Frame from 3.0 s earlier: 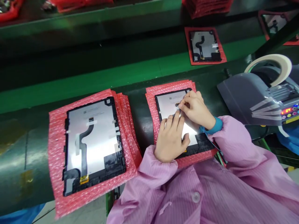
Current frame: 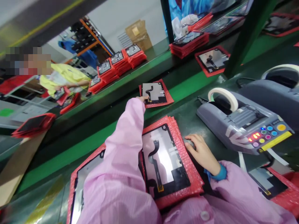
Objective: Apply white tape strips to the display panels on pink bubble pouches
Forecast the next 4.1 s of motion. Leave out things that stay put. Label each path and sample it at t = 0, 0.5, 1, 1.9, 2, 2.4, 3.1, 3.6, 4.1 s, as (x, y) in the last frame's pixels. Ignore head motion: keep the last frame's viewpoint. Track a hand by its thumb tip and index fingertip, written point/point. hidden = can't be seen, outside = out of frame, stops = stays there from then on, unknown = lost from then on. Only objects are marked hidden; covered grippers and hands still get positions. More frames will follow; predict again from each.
display panel on pink bubble pouch: (155, 93) (148, 147) (160, 162) stops
white tape strip: (278, 158) (278, 158) (246, 197) (147, 172) (145, 169) (145, 169) (145, 169) (145, 169) hidden
white tape strip: hidden hidden hidden hidden hidden hidden (221, 177) (153, 148) (153, 149)
left hand: (147, 84)/(146, 83) (140, 159)/(132, 152) (152, 187)/(146, 174) (153, 188)/(156, 176) (152, 189)/(156, 178) (157, 181)/(152, 166) (160, 171)/(152, 156) (162, 165)/(154, 151) (161, 165)/(154, 152)
right hand: (187, 142)/(184, 140) (280, 182)/(274, 178) (249, 201)/(250, 196) (145, 161)/(145, 155) (143, 150)/(142, 142) (257, 171)/(251, 162) (230, 182)/(232, 184) (153, 145)/(155, 149) (152, 146)/(156, 148)

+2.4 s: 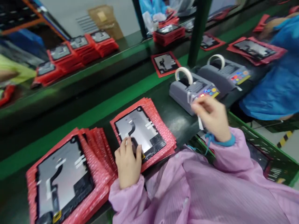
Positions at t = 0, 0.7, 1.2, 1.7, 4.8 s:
white tape strip: hidden (178, 111) (133, 123) (132, 125) hidden
left hand: (139, 145)/(133, 136) (141, 139)/(132, 131) (142, 135)/(134, 127) (142, 135)/(134, 128) outside
right hand: (196, 103)/(197, 105) (182, 109)/(184, 113) (132, 121)/(135, 124) (131, 122)/(135, 123) (45, 155)/(65, 148)

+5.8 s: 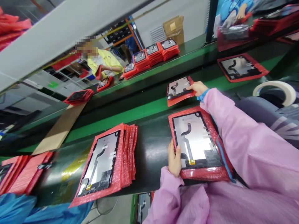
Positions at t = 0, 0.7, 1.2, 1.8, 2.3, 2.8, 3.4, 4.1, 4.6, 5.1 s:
display panel on pink bubble pouch: (180, 88) (198, 139) (198, 139) (198, 139) (198, 139) (198, 139) (198, 139) (198, 139) (198, 139) (194, 139)
white tape strip: hidden outside (216, 143) (187, 141) (188, 137) hidden hidden hidden hidden (182, 137)
white tape strip: hidden hidden hidden hidden hidden outside (274, 129) (193, 124) (193, 125) (191, 127)
left hand: (178, 145)/(174, 139) (187, 158)/(180, 144) (187, 160)/(188, 148) (188, 160)/(193, 149) (188, 156)/(193, 151) (196, 145)/(190, 133) (195, 143)/(190, 131) (196, 141)/(193, 129) (197, 140)/(195, 128) (177, 140)/(174, 133)
right hand: (185, 88)/(186, 87) outside (220, 143)/(223, 144) (185, 134)/(186, 135) (192, 120)/(190, 118) outside unknown

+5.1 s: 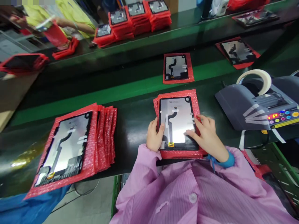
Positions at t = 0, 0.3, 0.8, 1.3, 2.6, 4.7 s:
display panel on pink bubble pouch: (178, 123) (174, 125) (172, 126) (59, 152) (64, 153) (64, 153)
display panel on pink bubble pouch: (177, 67) (177, 67) (177, 67) (177, 67) (164, 56) (186, 126)
display panel on pink bubble pouch: (237, 52) (237, 52) (237, 52) (237, 52) (237, 52) (199, 72)
white tape strip: (166, 121) (163, 122) (157, 124) (33, 153) hidden hidden
left hand: (161, 124)/(159, 117) (159, 126)/(156, 120) (158, 129)/(154, 124) (40, 154)/(31, 154) (148, 59)/(148, 60) (188, 75)/(184, 72)
right hand: (187, 130)/(192, 119) (182, 134)/(187, 117) (204, 127)/(206, 117) (206, 125)/(204, 119) (199, 110)/(196, 110) (227, 100)/(208, 103)

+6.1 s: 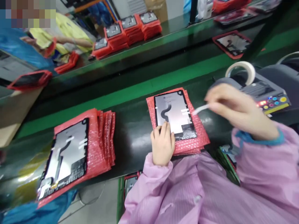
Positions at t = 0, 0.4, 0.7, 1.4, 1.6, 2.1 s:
white tape strip: (201, 109) (163, 119) (163, 118) (165, 114) (165, 114) hidden
white tape strip: hidden hidden hidden outside outside (177, 102)
left hand: (172, 133)/(170, 123) (171, 132)/(169, 123) (171, 132)/(169, 123) (168, 139)/(166, 126) (170, 135)/(166, 125) (172, 117)/(169, 108)
right hand: (209, 107)/(209, 109) (160, 112)/(163, 113) (160, 113)/(162, 109) unknown

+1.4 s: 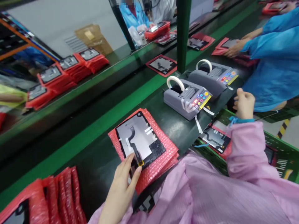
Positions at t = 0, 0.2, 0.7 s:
white tape strip: (230, 88) (232, 88) (126, 132)
left hand: (138, 168)/(134, 155) (138, 164)/(134, 152) (138, 141)/(134, 132)

